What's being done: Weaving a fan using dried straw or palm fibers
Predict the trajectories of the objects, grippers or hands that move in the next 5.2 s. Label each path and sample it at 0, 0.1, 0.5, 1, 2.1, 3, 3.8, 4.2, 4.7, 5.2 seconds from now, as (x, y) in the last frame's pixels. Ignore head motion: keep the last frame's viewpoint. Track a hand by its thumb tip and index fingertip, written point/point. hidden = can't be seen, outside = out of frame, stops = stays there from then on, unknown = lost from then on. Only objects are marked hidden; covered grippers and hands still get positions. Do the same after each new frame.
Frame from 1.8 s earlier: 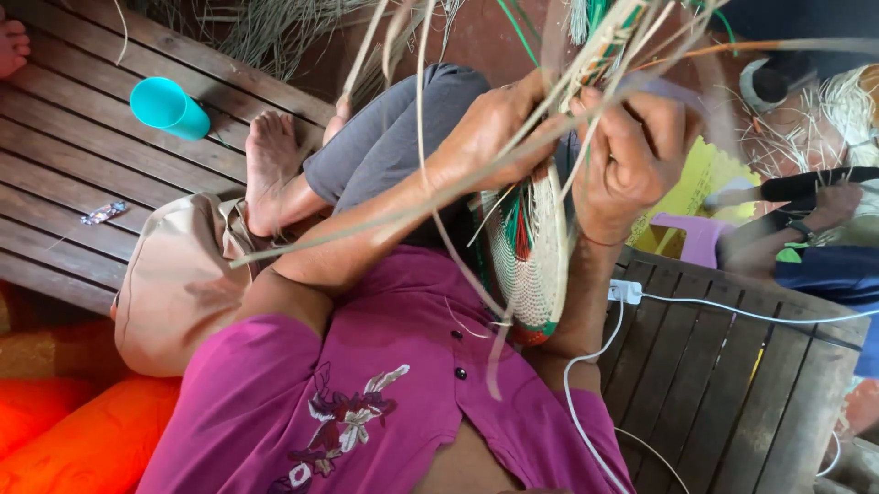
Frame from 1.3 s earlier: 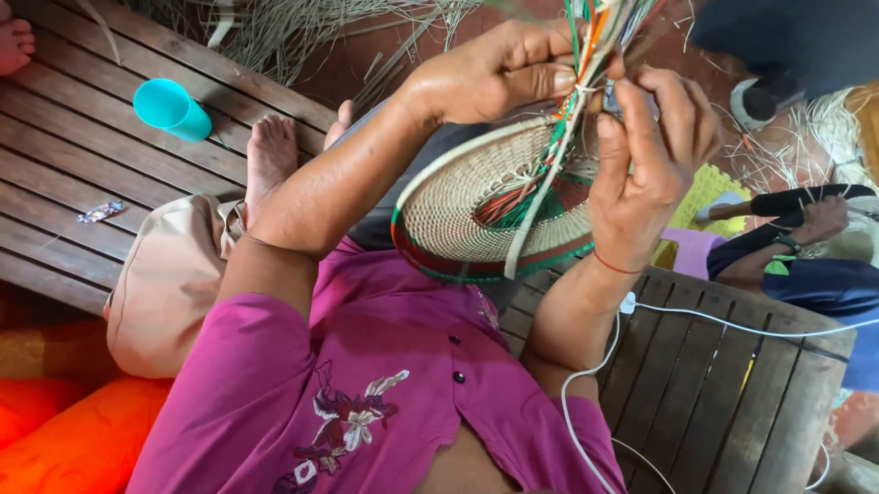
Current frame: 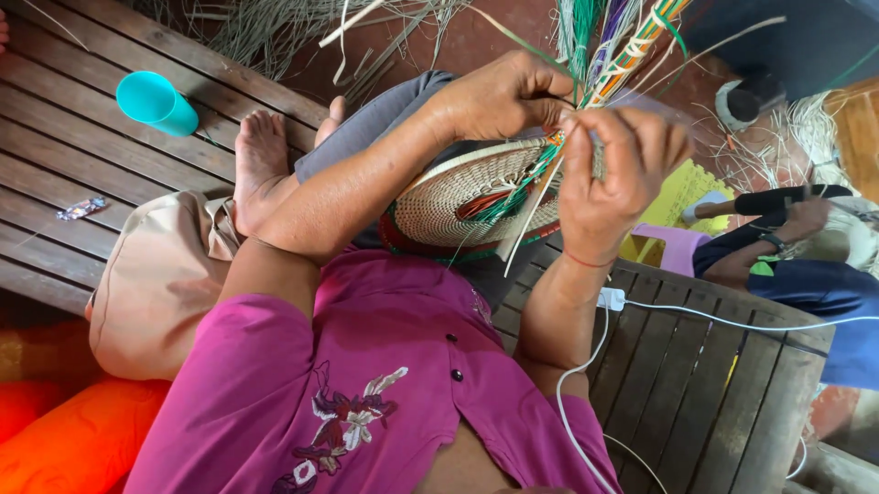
round woven straw fan with loose handle fibers: (501, 196) (494, 197) (498, 196) (502, 202) (500, 198) (539, 208) (540, 220) (546, 232) (516, 229) (511, 231)
left hand: (559, 125)/(551, 127) (558, 118)/(551, 128) (554, 122)/(525, 127) (567, 130)/(547, 137) (566, 118)/(545, 127) (597, 140)/(591, 143) (590, 163)/(585, 166) (600, 164)/(587, 159) (561, 132)/(577, 135) (541, 157)/(558, 150)
right hand: (566, 118)/(569, 116) (537, 140)/(545, 135) (582, 162)/(596, 152) (568, 147)/(583, 132) (545, 154)/(560, 138) (611, 152)/(645, 124) (585, 195)/(588, 179) (596, 179)/(614, 163) (592, 161)/(610, 130) (556, 121)/(559, 88)

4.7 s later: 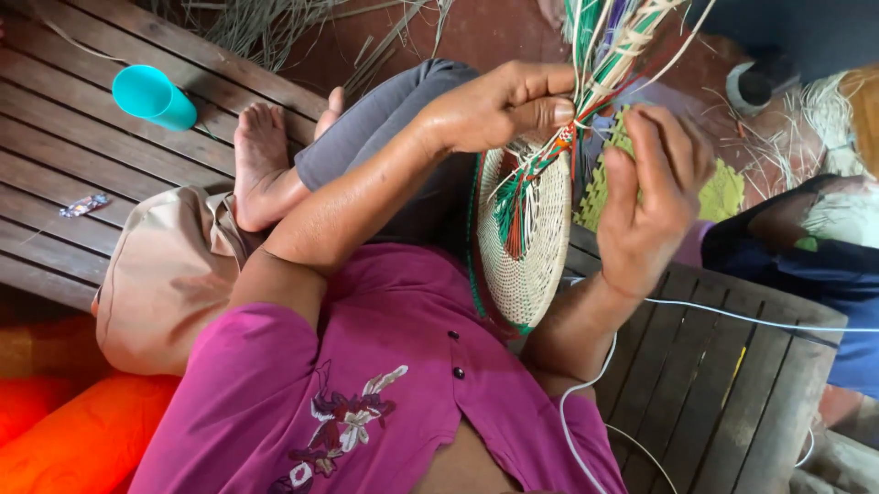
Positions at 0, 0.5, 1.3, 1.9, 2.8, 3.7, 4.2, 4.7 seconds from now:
round woven straw fan with loose handle fibers: (522, 220) (517, 221) (514, 222) (514, 223) (515, 228) (513, 232) (509, 228) (504, 226)
left hand: (570, 117)/(587, 120) (549, 144)/(567, 137) (546, 138)/(542, 144) (548, 135)/(538, 145) (552, 137)/(547, 147) (547, 137)/(523, 137) (541, 135)/(535, 126) (531, 119)/(543, 90)
right hand: (603, 147)/(622, 115) (566, 105)/(569, 70) (552, 136)/(569, 130) (558, 168)/(572, 146) (577, 138)/(588, 108) (548, 168)/(562, 159) (548, 160)/(559, 142) (549, 156)/(557, 146)

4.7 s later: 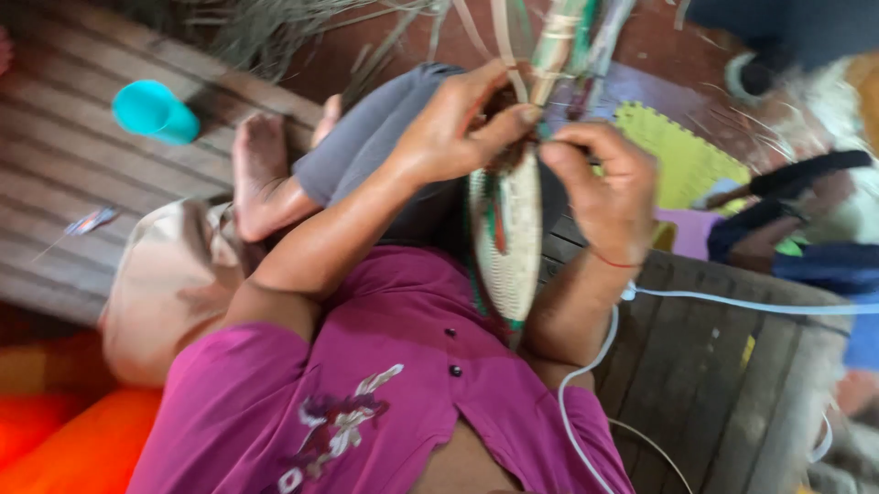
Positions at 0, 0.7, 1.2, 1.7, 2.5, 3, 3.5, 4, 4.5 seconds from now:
round woven straw fan with loose handle fibers: (504, 226) (511, 211) (483, 172) (452, 209) (497, 212) (497, 212) (490, 204) (485, 207) (494, 209)
left hand: (526, 117)/(537, 87) (484, 70)/(492, 52) (424, 94)/(450, 64) (392, 76)/(399, 72) (549, 138)/(555, 142) (560, 152)/(577, 148) (564, 132)/(576, 133) (571, 128)/(557, 141) (576, 130)/(564, 149)
right hand: (547, 153)/(555, 143) (540, 163)/(557, 151) outside (636, 270)/(654, 237) (587, 150)/(599, 138) (601, 127)/(605, 100) (558, 164)/(572, 139) (601, 106)/(597, 99) (625, 144)/(615, 114)

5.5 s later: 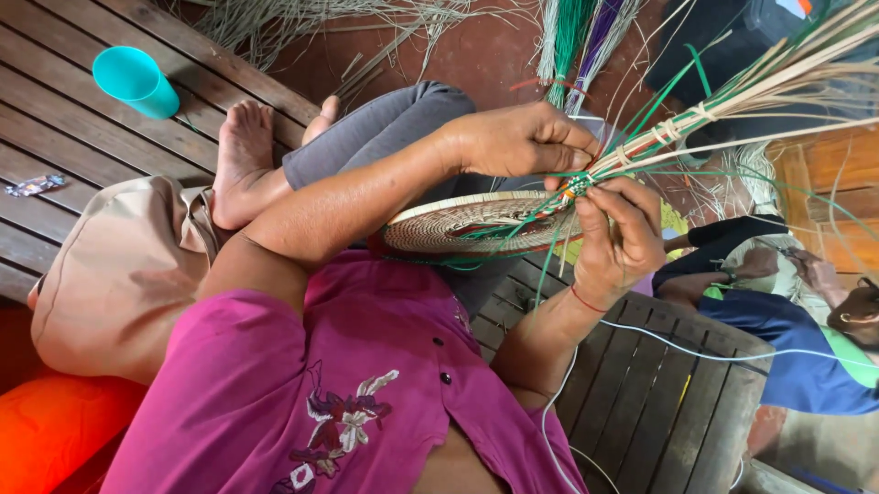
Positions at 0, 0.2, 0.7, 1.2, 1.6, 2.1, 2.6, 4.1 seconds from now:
left hand: (587, 163)/(571, 188) (589, 166)/(567, 189) (585, 177)/(595, 183) (584, 174)/(583, 182) (577, 185)/(576, 186) (569, 176)/(564, 182) (566, 175)/(580, 184) (572, 181)/(602, 181)
right hand: (577, 195)/(590, 187) (588, 197)/(596, 193) (583, 206)/(602, 202) (569, 187)/(575, 185) (597, 173)/(606, 174) (630, 197)/(617, 194) (608, 192)/(616, 181) (606, 170)/(621, 162)

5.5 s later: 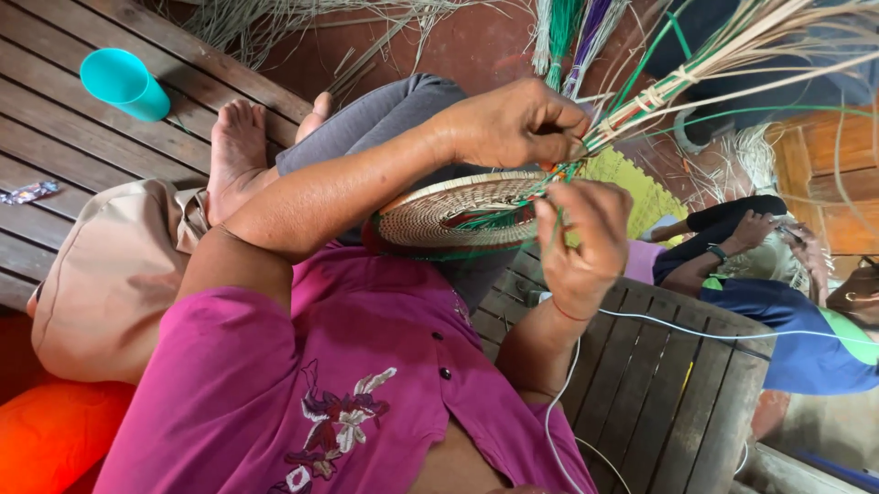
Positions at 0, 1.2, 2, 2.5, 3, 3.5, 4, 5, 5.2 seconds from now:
round woven straw fan with loose handle fibers: (483, 213) (494, 216) (518, 218) (516, 233) (560, 193) (512, 229) stops
left hand: (572, 157)/(551, 160) (570, 159)/(552, 158) (578, 149)/(559, 157) (573, 176)/(556, 180) (610, 93)/(638, 97) (566, 128)/(574, 139) (548, 130)/(570, 121) (553, 134)/(535, 139) (555, 142)/(540, 136)
right hand: (540, 204)/(559, 186) (596, 148)/(614, 124) (563, 195)/(601, 174) (606, 154)/(610, 146) (656, 233)/(697, 193) (582, 265)/(605, 237) (570, 160)/(568, 152) (564, 165)/(548, 156) (559, 162)/(550, 153)

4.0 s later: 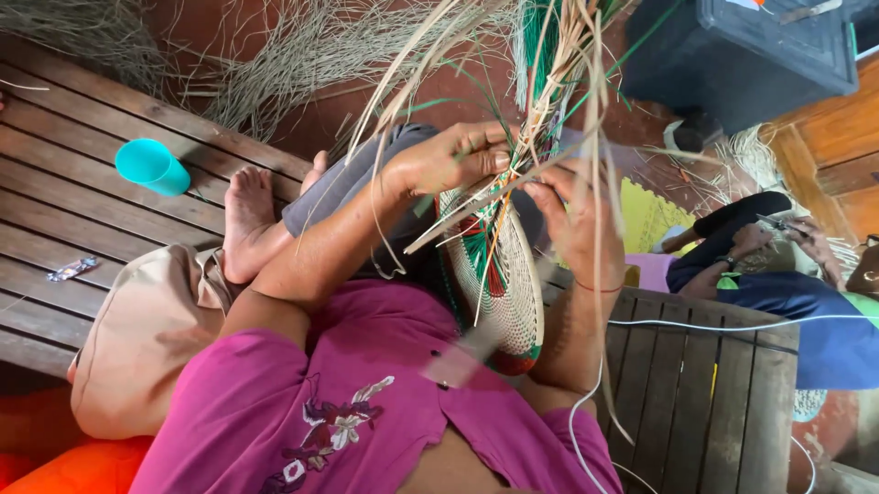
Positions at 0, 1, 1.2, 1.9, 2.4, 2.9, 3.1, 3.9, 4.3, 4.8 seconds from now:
left hand: (510, 162)/(528, 153) (518, 166)/(503, 173) (520, 172)/(508, 170) (525, 180)/(511, 176) (520, 176)/(536, 173) (524, 177)/(532, 174) (519, 173)/(526, 175) (515, 172)/(527, 175) (522, 175)/(505, 185) (507, 175)/(483, 187)
right hand: (530, 185)/(528, 179) (525, 190)/(508, 184) (518, 188)/(508, 181) (516, 176)/(540, 171) (520, 177)/(529, 174) (533, 178)/(548, 175) (522, 179)/(542, 173) (514, 197)/(510, 189) (535, 189)/(528, 178) (544, 175)/(536, 186)

